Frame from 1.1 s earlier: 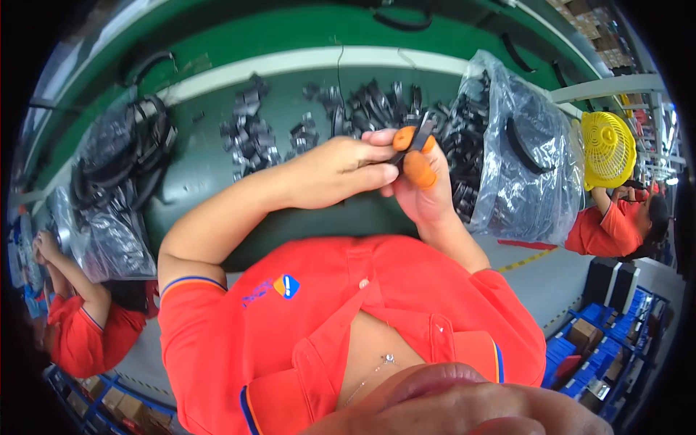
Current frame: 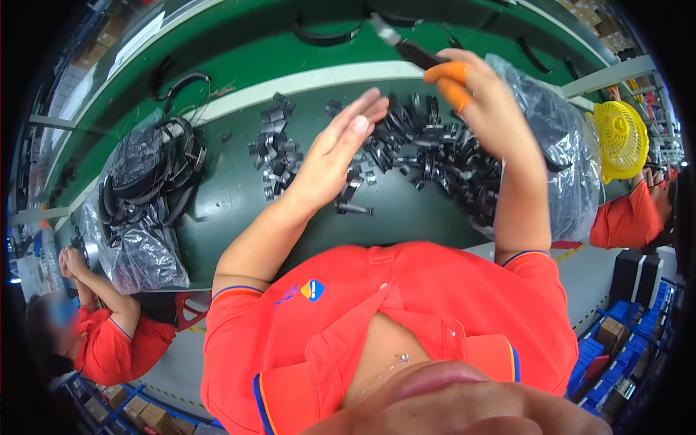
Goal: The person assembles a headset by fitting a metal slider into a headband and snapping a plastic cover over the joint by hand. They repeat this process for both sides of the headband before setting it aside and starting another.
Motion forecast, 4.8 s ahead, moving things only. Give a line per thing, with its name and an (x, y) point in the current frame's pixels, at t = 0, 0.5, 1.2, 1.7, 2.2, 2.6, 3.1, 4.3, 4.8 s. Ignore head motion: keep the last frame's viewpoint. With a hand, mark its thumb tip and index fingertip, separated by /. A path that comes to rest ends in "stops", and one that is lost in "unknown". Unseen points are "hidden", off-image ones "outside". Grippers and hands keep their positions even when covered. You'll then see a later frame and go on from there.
black headband with metal sliders and wire: (327, 39) (271, 165) (286, 204) (359, 171) (376, 182) (379, 186) (373, 192) (392, 155) (386, 176)
long black plastic slider cover: hidden hidden hidden (463, 115) (414, 137) (410, 145) (410, 146) (412, 148) (407, 174)
left hand: (363, 118)/(376, 95) (166, 159)/(240, 100) (239, 121)/(270, 118) (331, 131)/(370, 122) (366, 127)/(392, 125) (385, 135)/(401, 127) (374, 133)/(392, 138) (388, 148)/(391, 161) (405, 197)/(403, 166)
right hand: (448, 85)/(438, 74) (420, 118)/(418, 100) (381, 159)/(387, 142) (485, 125)/(476, 111) (433, 143)/(430, 119) (420, 146)/(419, 120) (446, 118)/(403, 113) (442, 138)/(403, 133) (418, 149)/(411, 146)

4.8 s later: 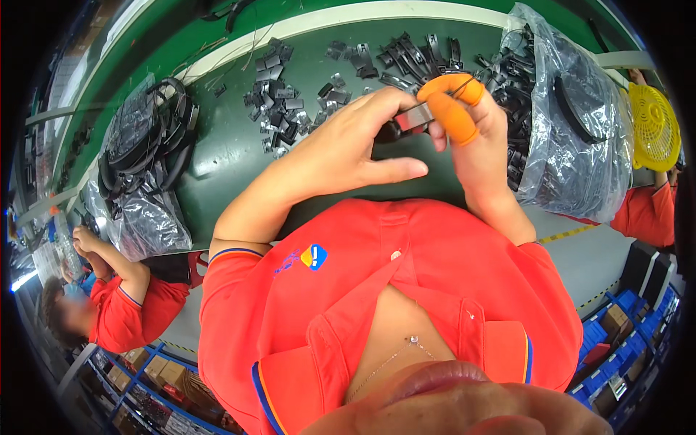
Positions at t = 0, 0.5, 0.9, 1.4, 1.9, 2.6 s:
black headband with metal sliders and wire: (391, 128) (390, 135) (386, 131) (306, 60) (369, 81) (389, 81)
small black plastic joint cover: hidden hidden hidden (388, 111) (434, 86) (397, 87)
left hand: (415, 153)/(413, 117) (398, 147)/(411, 122) (388, 121)/(410, 121) (243, 23)/outside (364, 74)/(376, 46) (395, 104)/(390, 61)
right hand: (431, 96)/(423, 93) (438, 95)/(423, 95) (443, 79)/(415, 78) (401, 112)/(391, 96) (438, 87)/(424, 62) (409, 98)/(416, 77)

